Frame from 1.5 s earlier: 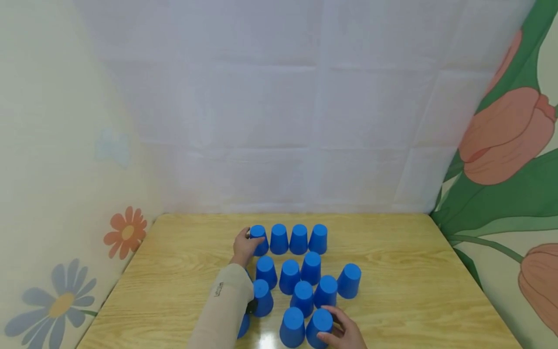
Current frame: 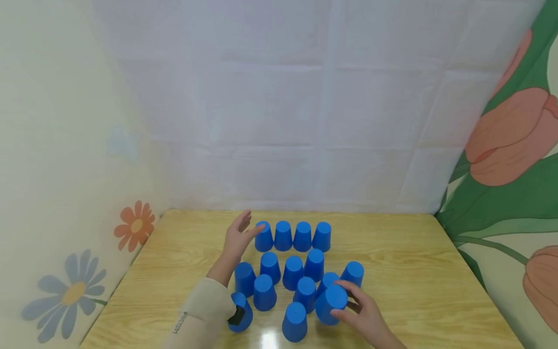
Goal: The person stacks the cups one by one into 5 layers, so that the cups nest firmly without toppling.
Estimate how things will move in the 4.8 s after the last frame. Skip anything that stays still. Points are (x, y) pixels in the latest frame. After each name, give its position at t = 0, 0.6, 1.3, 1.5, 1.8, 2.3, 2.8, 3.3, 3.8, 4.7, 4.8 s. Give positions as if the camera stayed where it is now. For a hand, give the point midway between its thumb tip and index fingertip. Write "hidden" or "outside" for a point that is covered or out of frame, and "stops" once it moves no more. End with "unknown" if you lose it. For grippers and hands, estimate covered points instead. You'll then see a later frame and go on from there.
blue plastic cup: (332, 303) (346, 268) (356, 246) (355, 243) (354, 241) (353, 239) (348, 239) (344, 239) stops
left hand: (239, 216) (223, 240) (218, 271) (218, 277) (221, 284) (223, 291) (223, 296) stops
right hand: (313, 289) (331, 256) (340, 235) (338, 232) (335, 229) (335, 228) (331, 227) (328, 228) stops

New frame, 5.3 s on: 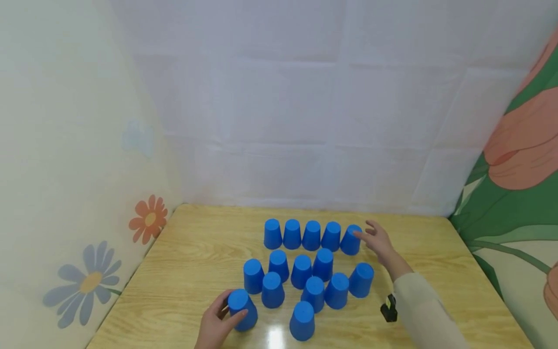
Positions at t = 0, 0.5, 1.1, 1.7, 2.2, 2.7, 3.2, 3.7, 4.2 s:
blue plastic cup: (242, 309) (236, 304) (227, 282) (235, 264) (247, 252) (265, 232) (280, 219) (288, 216) (298, 213)
left hand: (227, 293) (220, 287) (211, 268) (218, 251) (231, 239) (251, 219) (265, 207) (273, 204) (281, 202)
right hand: (341, 225) (348, 237) (344, 252) (342, 265) stops

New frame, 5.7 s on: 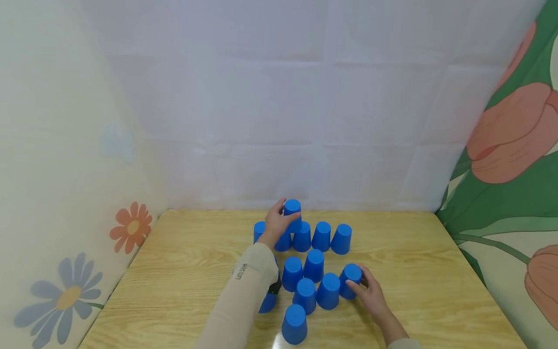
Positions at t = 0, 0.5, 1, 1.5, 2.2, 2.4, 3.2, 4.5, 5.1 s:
blue plastic cup: (350, 280) (351, 281) (350, 281) (351, 281) (351, 278) (352, 274) (350, 253) (326, 224) (320, 219)
left hand: (274, 204) (262, 194) (234, 215) (231, 240) (228, 257) (227, 259) (228, 269) stops
right hand: (330, 267) (330, 267) (330, 267) (330, 267) (331, 263) (332, 259) (330, 241) (308, 211) (302, 207)

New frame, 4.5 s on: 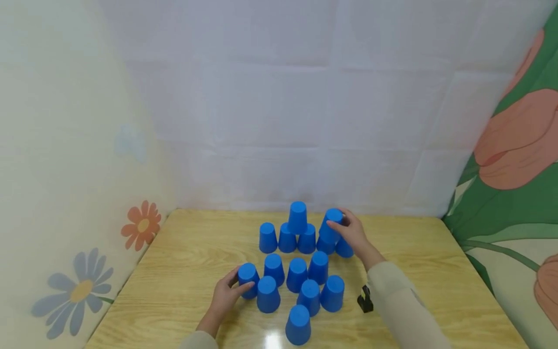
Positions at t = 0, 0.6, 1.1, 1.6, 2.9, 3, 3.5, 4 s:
blue plastic cup: (331, 226) (325, 221) (322, 219) stops
blue plastic cup: (248, 280) (249, 280) (248, 280) (248, 281) (249, 281) (249, 281) (249, 276) (248, 261)
left hand: (233, 269) (232, 269) (232, 269) (232, 270) (232, 269) (232, 268) (233, 263) (231, 249)
right hand: (313, 213) (307, 209) (303, 207) (302, 206) (324, 227) (325, 233) (326, 251) (322, 264)

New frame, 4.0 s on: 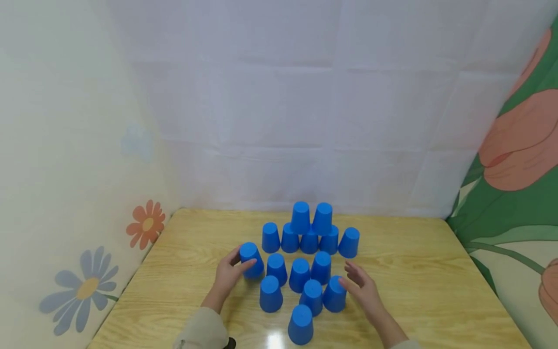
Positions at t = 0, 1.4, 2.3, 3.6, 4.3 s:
blue plastic cup: (251, 261) (268, 223) (276, 216) stops
left hand: (234, 248) (253, 213) (262, 206) (264, 206) (252, 205)
right hand: (324, 264) (315, 280) (315, 280) unknown

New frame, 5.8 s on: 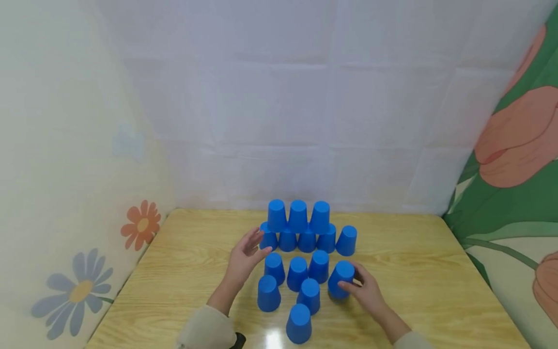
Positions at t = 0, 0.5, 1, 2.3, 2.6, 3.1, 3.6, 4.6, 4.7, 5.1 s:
blue plastic cup: (341, 280) (350, 259) (354, 240) (345, 220) (342, 218) stops
blue plastic cup: (299, 324) (299, 324) (299, 324) (299, 324) (299, 324) (299, 324) (298, 321) (289, 298) (289, 296) (287, 283)
left hand: (248, 235) (263, 261) (276, 280) (284, 303) (285, 307) (285, 312) (283, 307) (272, 283) (272, 280) (270, 269)
right hand: (322, 267) (332, 248) (334, 231) (326, 211) (323, 210) (323, 210) (325, 211) (331, 219) (332, 222) (332, 237)

